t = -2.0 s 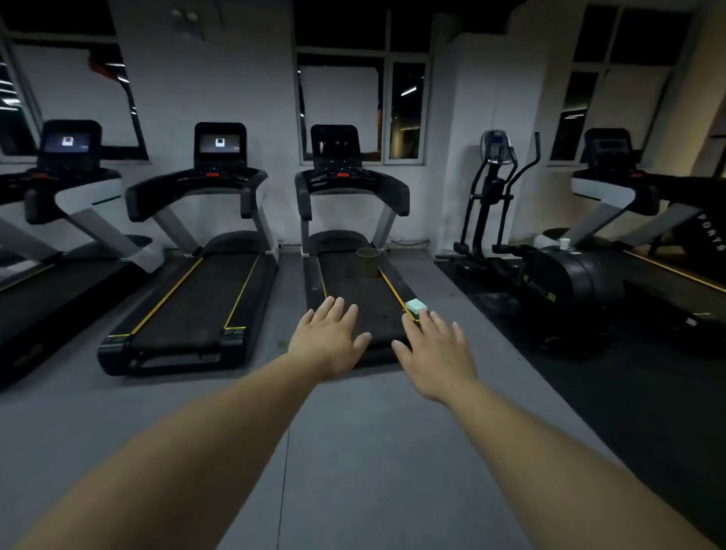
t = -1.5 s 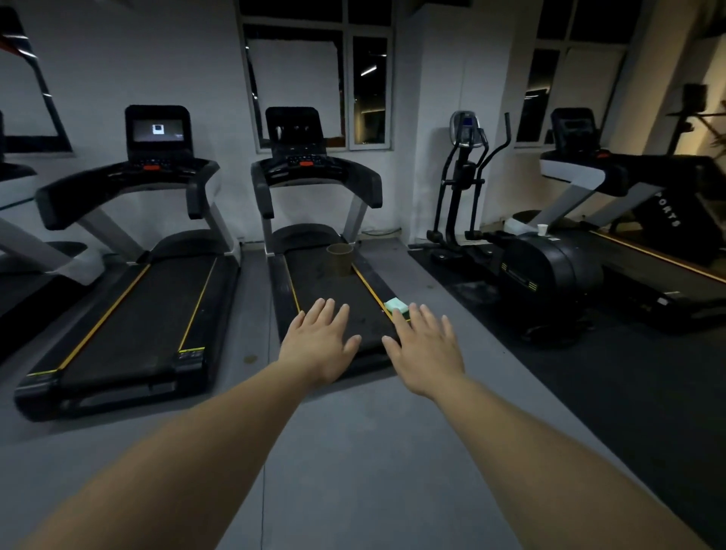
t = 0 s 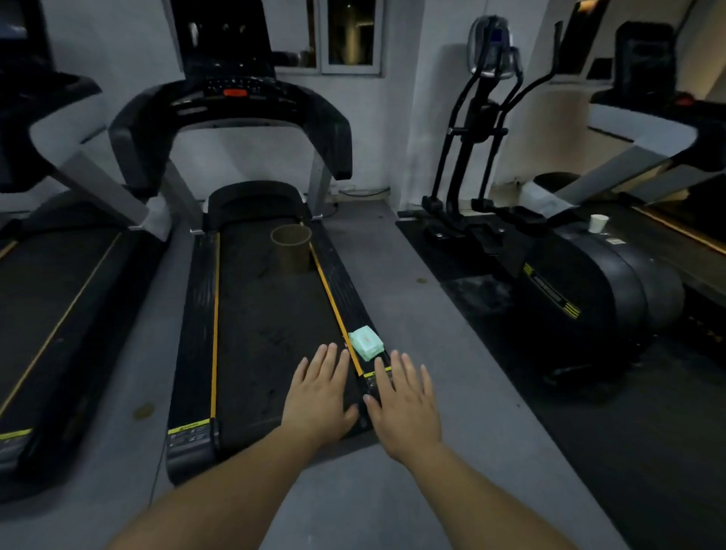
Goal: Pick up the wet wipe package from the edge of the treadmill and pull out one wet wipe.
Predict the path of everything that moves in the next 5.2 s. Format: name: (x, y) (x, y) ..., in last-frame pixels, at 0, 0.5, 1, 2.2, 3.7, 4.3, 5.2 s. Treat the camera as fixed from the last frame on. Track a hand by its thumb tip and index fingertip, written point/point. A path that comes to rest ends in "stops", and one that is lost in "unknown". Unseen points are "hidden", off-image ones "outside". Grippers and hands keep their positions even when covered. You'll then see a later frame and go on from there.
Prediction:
white wet wipe: hidden hidden hidden hidden hidden (363, 331) (366, 302)
left hand: (360, 397)/(344, 344) (357, 321)/(344, 288) (354, 315)/(340, 293) (365, 349)/(353, 330) (367, 349)/(357, 329) (368, 348)/(359, 331) (364, 335)/(358, 333)
right hand: (368, 397)/(380, 373) (364, 318)/(370, 307) (356, 306)/(366, 311) (359, 340)/(367, 336) (366, 342)/(366, 339) (366, 329)/(367, 330) (372, 300)/(373, 301)

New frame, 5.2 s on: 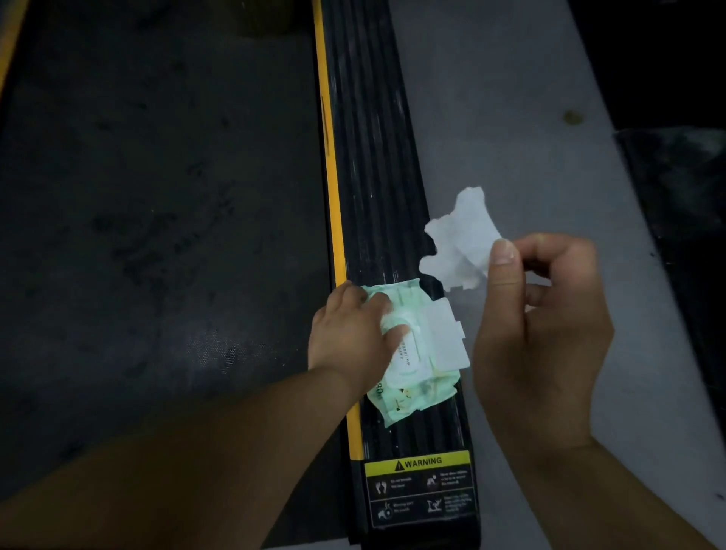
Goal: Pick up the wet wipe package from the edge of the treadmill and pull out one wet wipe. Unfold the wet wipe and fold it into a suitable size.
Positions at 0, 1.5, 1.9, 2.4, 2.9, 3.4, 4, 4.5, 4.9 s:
green wet wipe package: (410, 349) (395, 349) (404, 356) (404, 356) (404, 356) (404, 356) hidden hidden hidden
white wet wipe: (463, 242) (371, 276) (420, 273) (421, 280) (486, 110) hidden hidden hidden hidden
left hand: (405, 324)/(387, 301) (366, 250)/(365, 256) (379, 253)/(386, 263) (394, 241)/(388, 264) outside unknown
right hand: (507, 243)/(505, 254) (395, 330)/(389, 344) (437, 250)/(435, 256) (485, 229)/(458, 238) outside/(661, 35) unknown

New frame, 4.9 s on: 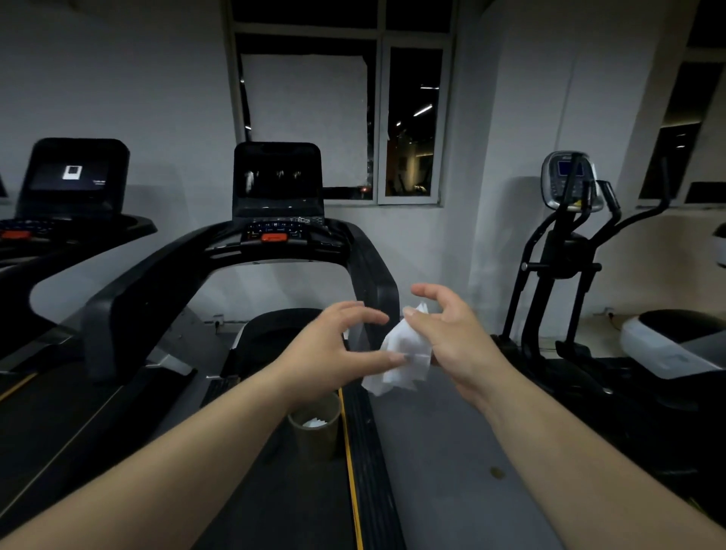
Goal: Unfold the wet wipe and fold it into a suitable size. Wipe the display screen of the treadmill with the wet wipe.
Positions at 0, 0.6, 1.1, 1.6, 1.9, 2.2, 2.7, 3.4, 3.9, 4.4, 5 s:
white wet wipe: (404, 354) (405, 383) (382, 357) (274, 348) (196, 325) (202, 288) (215, 255) (266, 177) (250, 152) (246, 152) (258, 156)
left hand: (403, 355)/(389, 313) (397, 360)/(392, 364) (372, 345)/(371, 321) (253, 342)/(252, 345) (141, 344)/(116, 290) (71, 332)/(22, 250) (101, 285)/(66, 224) (216, 177)/(194, 147) (209, 151)/(191, 124) (212, 152)/(200, 128) (239, 160)/(229, 140)
right hand: (407, 305)/(409, 283) (400, 320)/(395, 307) (388, 351)/(390, 312) (270, 349)/(269, 336) (194, 324)/(196, 322) (210, 290)/(217, 294) (221, 262)/(225, 260) (270, 180)/(271, 179) (253, 155)/(254, 154) (249, 154)/(249, 152) (258, 152)/(262, 158)

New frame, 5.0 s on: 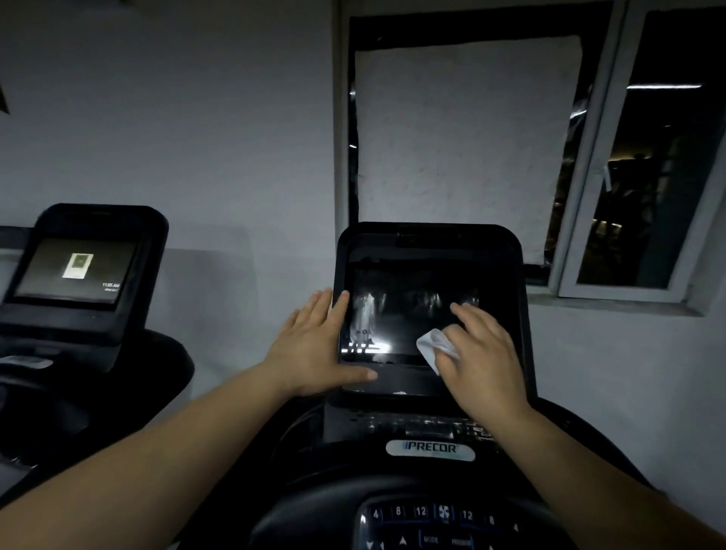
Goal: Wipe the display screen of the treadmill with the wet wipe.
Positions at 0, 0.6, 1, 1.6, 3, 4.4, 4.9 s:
white wet wipe: (436, 349) (398, 311) (376, 311) (355, 257) (358, 331) (368, 285) (370, 287)
left hand: (376, 373)/(344, 286) (363, 324)/(345, 266) (347, 323)/(342, 271) stops
right hand: (443, 345)/(444, 349) (401, 305)/(403, 310) (376, 303)/(383, 314) (368, 262)/(363, 260) (363, 351)/(359, 336) (368, 301)/(371, 287) (373, 302)/(372, 290)

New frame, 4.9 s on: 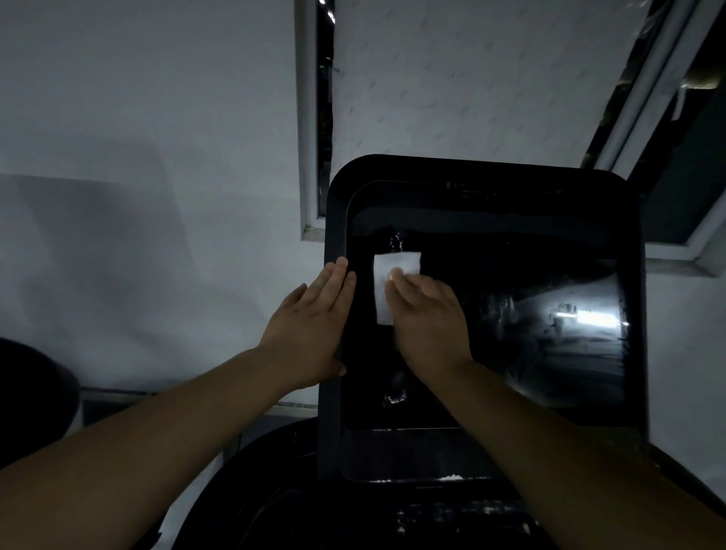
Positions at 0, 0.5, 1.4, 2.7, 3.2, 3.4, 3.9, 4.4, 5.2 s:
white wet wipe: (395, 282) (395, 395) (400, 247) (445, 254) (456, 284) (385, 322) (386, 360) (416, 378) (485, 375)
left hand: (350, 364)/(351, 266) (351, 368)/(351, 267) (349, 363)/(350, 266) (351, 365)/(352, 266) (352, 365)/(355, 267) (351, 365)/(354, 267) (352, 367)/(355, 268) (353, 372)/(361, 270) (386, 390)/(376, 289)
right hand: (404, 314)/(397, 287) (408, 427)/(398, 396) (401, 279)/(398, 256) (439, 298)/(436, 267) (446, 325)/(449, 292) (378, 365)/(378, 331) (365, 415)/(378, 370) (376, 432)/(404, 384) (449, 420)/(465, 379)

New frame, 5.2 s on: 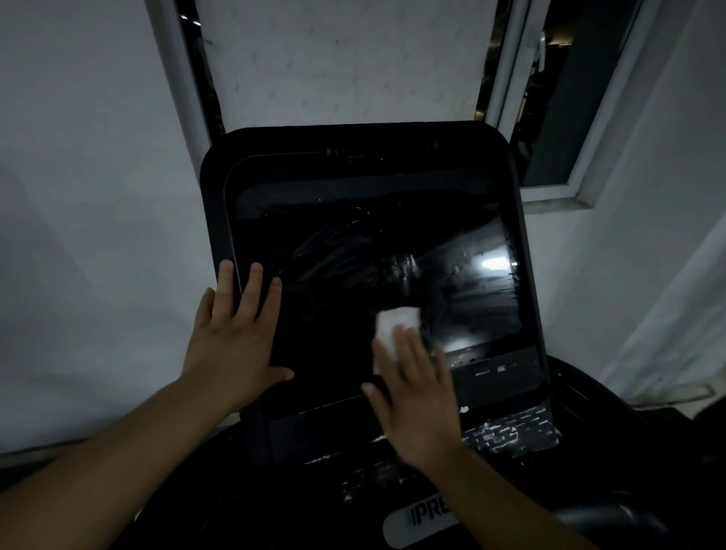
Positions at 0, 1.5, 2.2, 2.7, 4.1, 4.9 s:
white wet wipe: (397, 333) (359, 268) (312, 233) (294, 239) (376, 220) (394, 271)
right hand: (370, 384)/(380, 342) (336, 312)/(350, 276) (306, 277)/(308, 243) (287, 286)/(291, 252) (356, 257)/(367, 226) (376, 318)/(388, 281)

